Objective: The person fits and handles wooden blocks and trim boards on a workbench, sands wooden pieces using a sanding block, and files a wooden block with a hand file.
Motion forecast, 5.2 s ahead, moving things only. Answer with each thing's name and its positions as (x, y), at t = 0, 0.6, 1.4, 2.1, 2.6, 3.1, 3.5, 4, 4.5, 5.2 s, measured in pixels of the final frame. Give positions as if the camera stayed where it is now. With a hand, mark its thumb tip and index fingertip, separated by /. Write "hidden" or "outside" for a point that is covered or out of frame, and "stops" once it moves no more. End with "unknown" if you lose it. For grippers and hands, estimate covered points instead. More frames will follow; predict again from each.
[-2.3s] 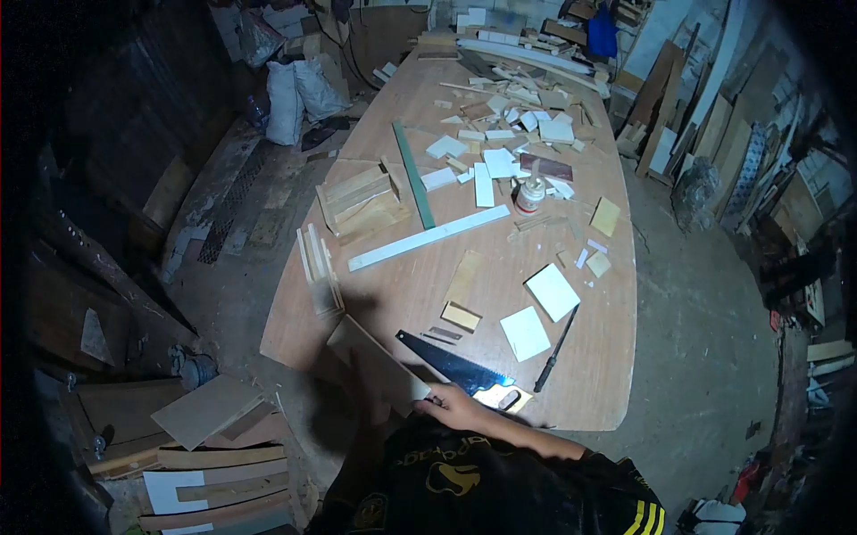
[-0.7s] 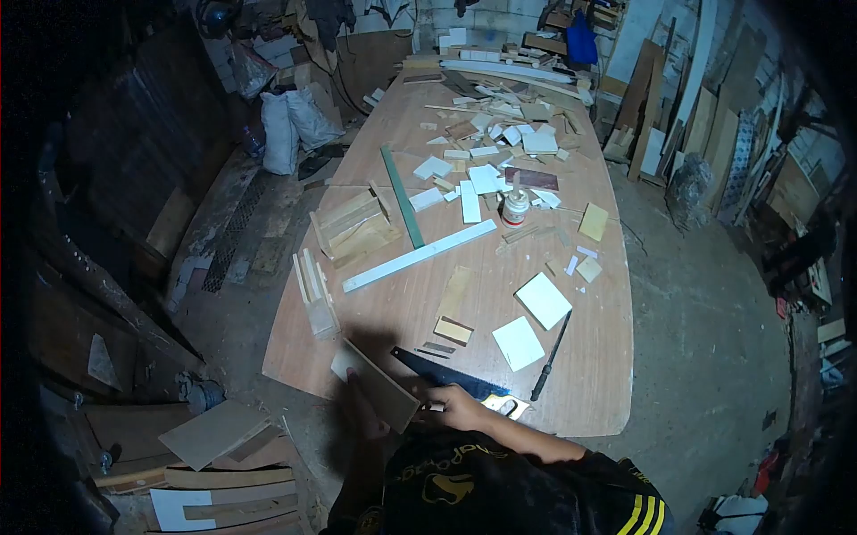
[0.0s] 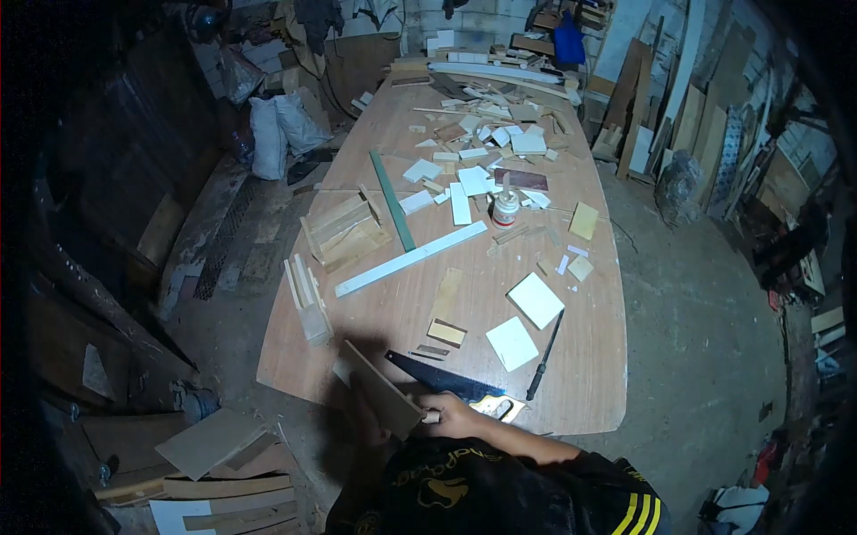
long white rectangular board: (380, 389) (392, 388) (360, 378) (366, 381) (368, 386) (368, 393) (366, 381) (339, 369) (338, 369) (369, 367)
left hand: (396, 403)/(353, 384) (407, 403)/(386, 374) (359, 363)/(362, 370) (353, 359)/(374, 358) (366, 373)/(375, 373) (383, 390)/(349, 375) (358, 382)/(359, 372) (322, 347)/(346, 353) (343, 344)/(352, 355) (371, 337)/(367, 362)
right hand: (419, 430)/(413, 414) (429, 423)/(423, 414) (408, 409)/(400, 404) (391, 415)/(382, 407) (404, 433)/(401, 421) (405, 435)/(410, 426) (402, 426)/(400, 419) (352, 418)/(351, 409) (325, 413)/(328, 407) (378, 420)/(377, 420)

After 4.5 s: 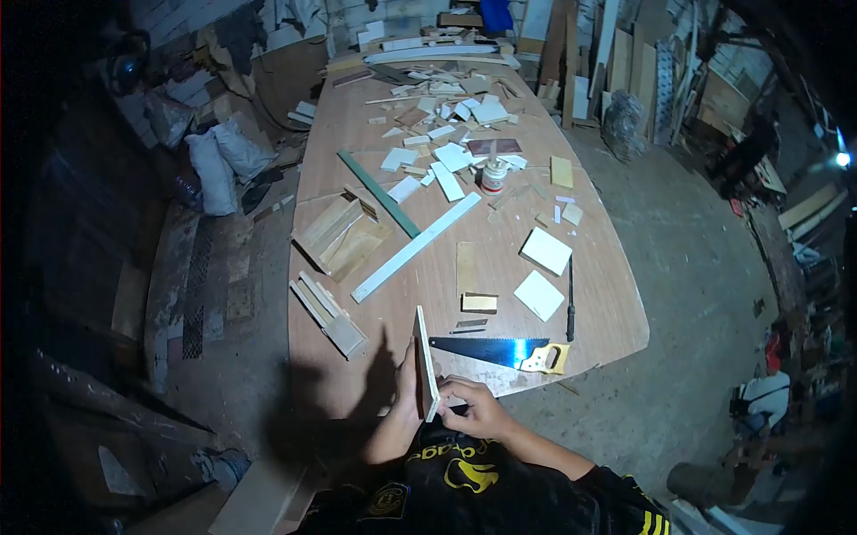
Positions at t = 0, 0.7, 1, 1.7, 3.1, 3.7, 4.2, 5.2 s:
long white rectangular board: (426, 362) (450, 350) (443, 350) (435, 352) (632, 409) (678, 411) (694, 335) (742, 317)
left hand: (415, 337)/(427, 346) (442, 321)/(448, 346) (440, 323)/(451, 335) (427, 323)/(436, 338) (626, 380)/(623, 375) (681, 413)/(672, 400) (703, 343)/(690, 325) (749, 315)/(741, 301)
right hand: (439, 410)/(439, 403) (495, 392)/(493, 393) (501, 400)/(500, 405) (486, 431)/(488, 422) (628, 462)/(626, 459) (665, 456)/(676, 449) (696, 389)/(700, 384) (741, 337)/(738, 327)

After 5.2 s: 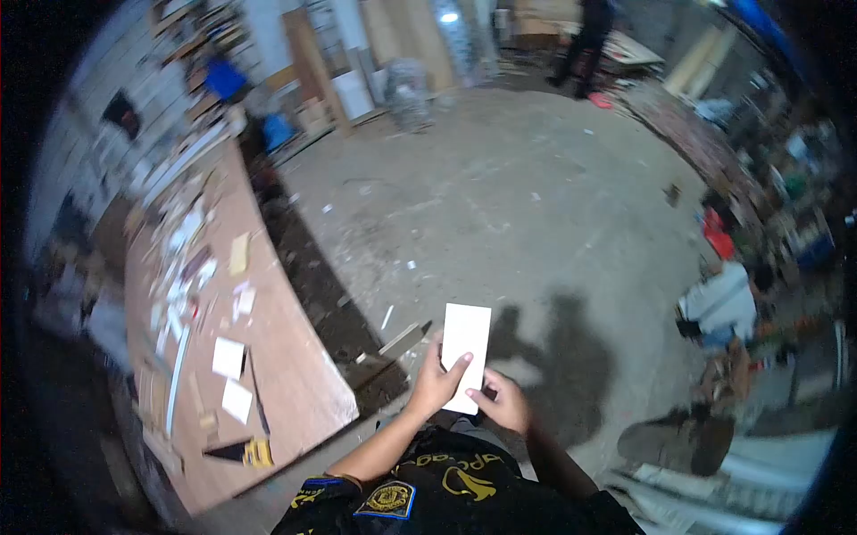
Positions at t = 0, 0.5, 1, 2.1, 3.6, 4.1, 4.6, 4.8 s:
long white rectangular board: (465, 357) (342, 395) (269, 430) (245, 531) outside (216, 497) (229, 492) (224, 480)
thick white square block: (228, 358) (228, 358) (228, 358) (224, 358) (179, 435) stops
square plywood panel with one white face: (237, 401) (237, 401) (237, 401) (237, 401) (237, 401) (233, 399) (213, 392) (202, 399)
left hand: (469, 355)/(451, 330) (347, 392)/(346, 385) (275, 436)/(283, 432) (234, 533)/(238, 530) outside (204, 499)/(208, 497) (219, 494)/(224, 492) (216, 484)/(221, 482)
right hand: (470, 394)/(470, 371) (376, 429)/(353, 379) (289, 456)/(283, 415) (222, 378)/(212, 344) (183, 442)/(170, 423) (238, 419)/(229, 391) (217, 394)/(216, 394) (207, 405)/(207, 401)

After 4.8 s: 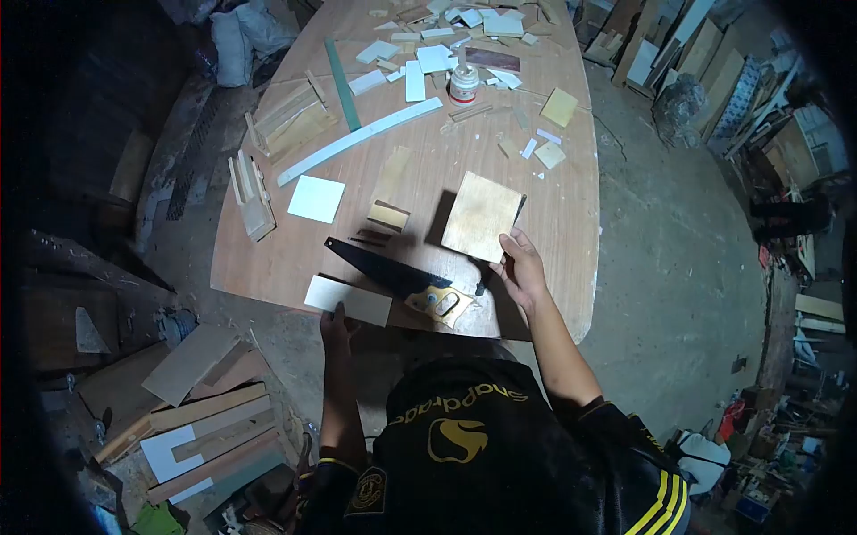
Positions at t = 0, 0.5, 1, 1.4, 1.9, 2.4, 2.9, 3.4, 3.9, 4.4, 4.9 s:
long white rectangular board: (348, 301) (372, 279) (353, 272) (359, 274) (260, 252) stops
square plywood panel with one white face: (482, 217) (511, 220) (542, 208) (535, 203) (429, 230) (396, 295) (395, 267) (417, 278) (411, 281) (346, 280) (344, 271)
left hand: (339, 302)/(342, 301) (362, 282)/(366, 285) (347, 274)/(351, 273) (359, 275)/(364, 277) (457, 262)/(407, 216) (327, 308)/(401, 242) (354, 275)/(385, 251) (390, 269)/(403, 262) (398, 282)/(397, 282) (332, 284)/(336, 285) (329, 272)/(334, 267)
right hand: (503, 236)/(499, 229) (537, 243)/(533, 231) (562, 241)/(566, 224) (556, 237)/(560, 221) (467, 289)/(475, 270) (506, 271)/(505, 273) (519, 265)/(517, 261) (468, 298)/(456, 285) (453, 299)/(447, 293) (448, 319)/(458, 283) (437, 313)/(439, 279)

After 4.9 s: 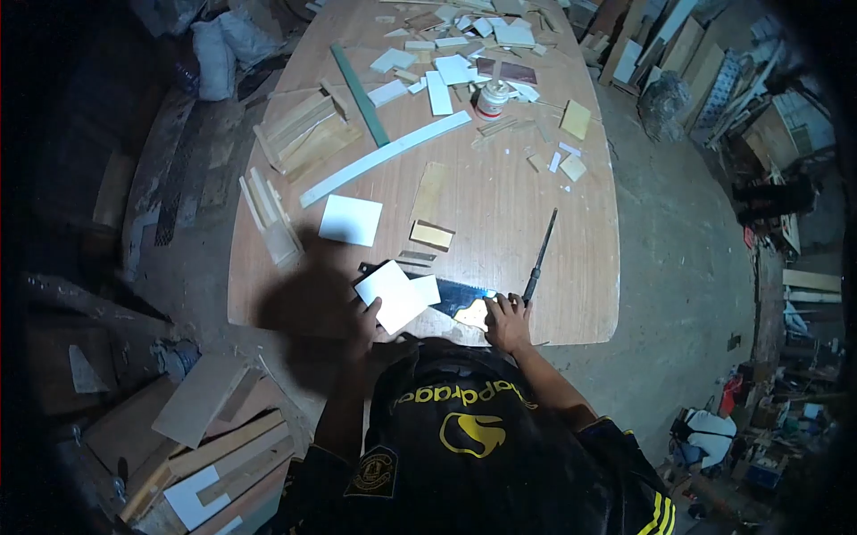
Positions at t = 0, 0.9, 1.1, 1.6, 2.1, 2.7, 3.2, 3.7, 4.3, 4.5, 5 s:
square plywood panel with one white face: (391, 296) (391, 292) (394, 286) (390, 287) (396, 282) (427, 281) (412, 278) (423, 279) (424, 313) (416, 327) (430, 371)
hand saw with yellow handle: (451, 297) (382, 276) stops
hand file with black handle: (540, 259) (542, 253) (536, 251) (472, 232) (467, 225) (475, 225) stops
left hand: (379, 299)/(379, 292) (378, 293)/(380, 295) (380, 286)/(384, 284) (377, 288)/(380, 289) (385, 285)/(387, 283) (415, 280)/(407, 266) (410, 277)/(408, 259) (411, 276)/(423, 270) (402, 311)/(406, 310) (411, 339)/(406, 325) (408, 374)/(418, 361)
right hand: (489, 328)/(490, 296) (522, 295)/(541, 281) (530, 299)/(545, 289) (497, 274)/(504, 266) (484, 276)/(483, 266) (448, 288)/(447, 286) (426, 302)/(421, 284) (436, 299)/(436, 269) (447, 314)/(449, 276) (444, 306)/(430, 281) (438, 249)/(438, 222)

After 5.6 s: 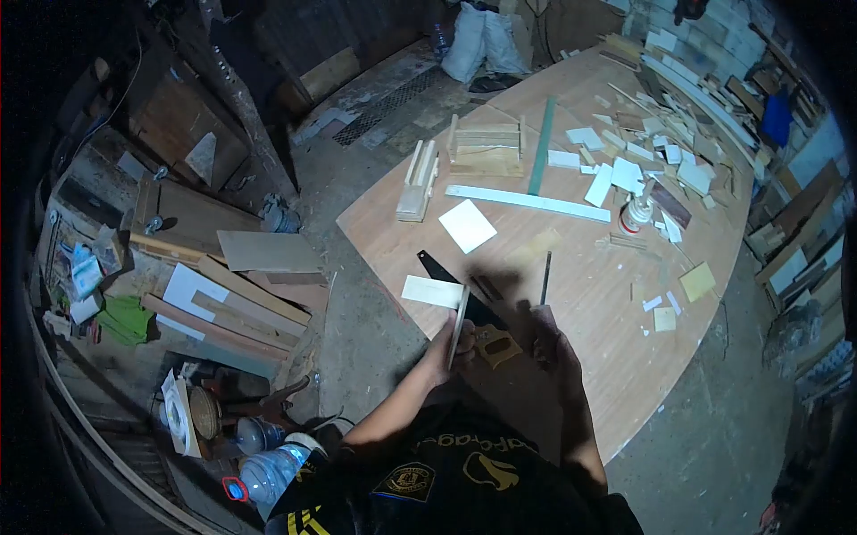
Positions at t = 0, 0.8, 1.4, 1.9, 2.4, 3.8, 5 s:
square plywood panel with one white face: (458, 328) (487, 322) (497, 331) (491, 336) (509, 349) (492, 276) (497, 286)
wooden sanding block: (544, 328) (509, 337) (503, 365) (552, 357) (547, 334) (530, 295) (547, 251)
left hand: (455, 318)/(470, 325) (473, 308)/(489, 327) (488, 338)/(493, 325) (486, 317)/(498, 343) (504, 346)/(514, 358) (477, 270)/(497, 264) (482, 259)/(508, 268)
right hand: (561, 336)/(541, 325) (515, 359)/(522, 326) (521, 360)/(521, 330) (544, 380)/(567, 345) (539, 356)/(558, 337) (502, 307)/(559, 295) (528, 264)/(569, 250)

